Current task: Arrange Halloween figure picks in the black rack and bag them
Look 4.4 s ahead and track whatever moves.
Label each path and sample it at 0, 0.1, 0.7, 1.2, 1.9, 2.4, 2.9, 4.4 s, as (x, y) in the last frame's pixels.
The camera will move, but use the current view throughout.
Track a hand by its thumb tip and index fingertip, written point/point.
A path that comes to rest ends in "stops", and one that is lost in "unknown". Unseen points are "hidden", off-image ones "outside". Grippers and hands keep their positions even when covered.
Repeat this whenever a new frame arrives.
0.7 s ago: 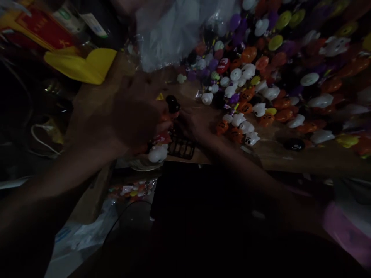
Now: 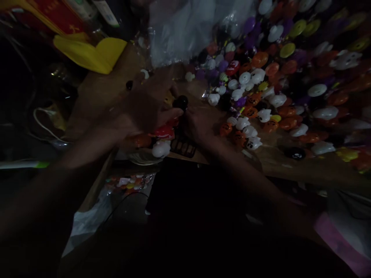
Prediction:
black round-headed figure pick: (181, 103) (178, 100) (176, 101) (179, 102) (182, 104) (184, 101) (185, 104) (178, 87)
left hand: (180, 106)/(178, 95) (172, 102)/(171, 98) unknown
right hand: (179, 117)/(176, 113) (177, 115)/(174, 113) (175, 128)/(176, 124) (172, 125)/(172, 128) (171, 127)/(173, 129) (172, 126)/(176, 126) (171, 126)/(175, 131) unknown

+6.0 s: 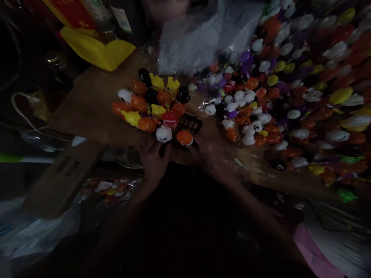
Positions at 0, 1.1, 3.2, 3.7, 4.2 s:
orange pumpkin pick with white collar: (185, 137) (210, 132) hidden hidden hidden
right hand: (189, 142)/(187, 141) (191, 141)/(188, 142) (214, 132)/(210, 132) (240, 114)/(241, 112) (297, 135)/(291, 136)

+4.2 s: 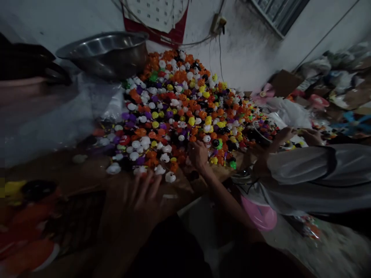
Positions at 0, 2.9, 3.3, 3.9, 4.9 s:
right hand: (187, 146)/(186, 147) (135, 177)/(131, 175) (188, 142)/(184, 140) (180, 145)/(179, 142) (187, 154)/(181, 143)

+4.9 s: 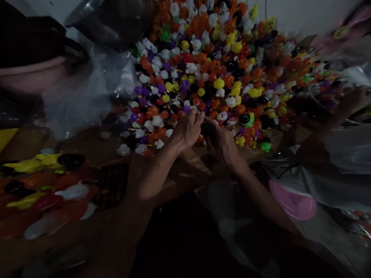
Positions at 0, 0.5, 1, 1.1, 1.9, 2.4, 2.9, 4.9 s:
orange pumpkin pick with yellow collar: hidden hidden (162, 144) (155, 150) (128, 159) (138, 150) (109, 162) hidden
black skull-faced figure pick: (214, 157) (214, 157) (187, 152) (178, 141) hidden hidden hidden hidden
right hand: (205, 133)/(198, 120) (234, 145)/(232, 150) (186, 152)/(184, 143) (175, 144)/(177, 131) (146, 170)/(145, 171) (140, 172)/(141, 175) (114, 175)/(112, 175) unknown

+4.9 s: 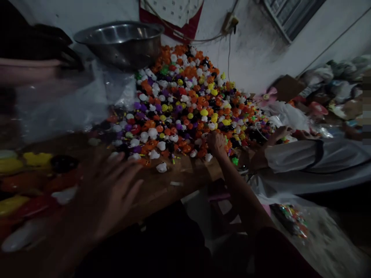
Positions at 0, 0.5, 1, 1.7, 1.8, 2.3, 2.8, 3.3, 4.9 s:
orange pumpkin pick with green collar: hidden hidden (159, 160) (143, 164) (144, 161) (134, 171) (131, 155) (98, 150) hidden
left hand: (140, 179)/(143, 167) (159, 191)/(172, 183) (160, 167)/(156, 150) (155, 168)/(154, 158) (154, 168)/(152, 154) (143, 175)/(138, 158) (89, 166)/(97, 150) (79, 174)/(92, 155) (160, 172)/(159, 170)

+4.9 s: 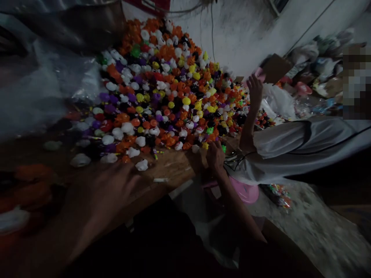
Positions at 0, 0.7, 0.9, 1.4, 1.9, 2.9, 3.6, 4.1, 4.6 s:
green monster pick with purple collar: (209, 130) (209, 130) (209, 130) (165, 128) (65, 204) (59, 195) (49, 228) (32, 231) (32, 231)
white ghost pick with striped stick: hidden hidden hidden (158, 167) outside outside outside outside (95, 201)
left hand: (136, 170)/(137, 168) (201, 141)/(197, 139) (197, 140)/(195, 141) (156, 144)/(158, 148) (59, 274)/(72, 274) outside/(64, 259) outside/(83, 251) (82, 263)/(104, 248) (45, 276)/(51, 250)
right hand: (210, 146)/(206, 143) (204, 139)/(206, 143) (203, 138)/(203, 142) (169, 141)/(169, 138) (55, 227)/(73, 219) (56, 221)/(73, 214) (65, 233)/(71, 227) (92, 222)/(76, 224) (106, 199)/(102, 203)

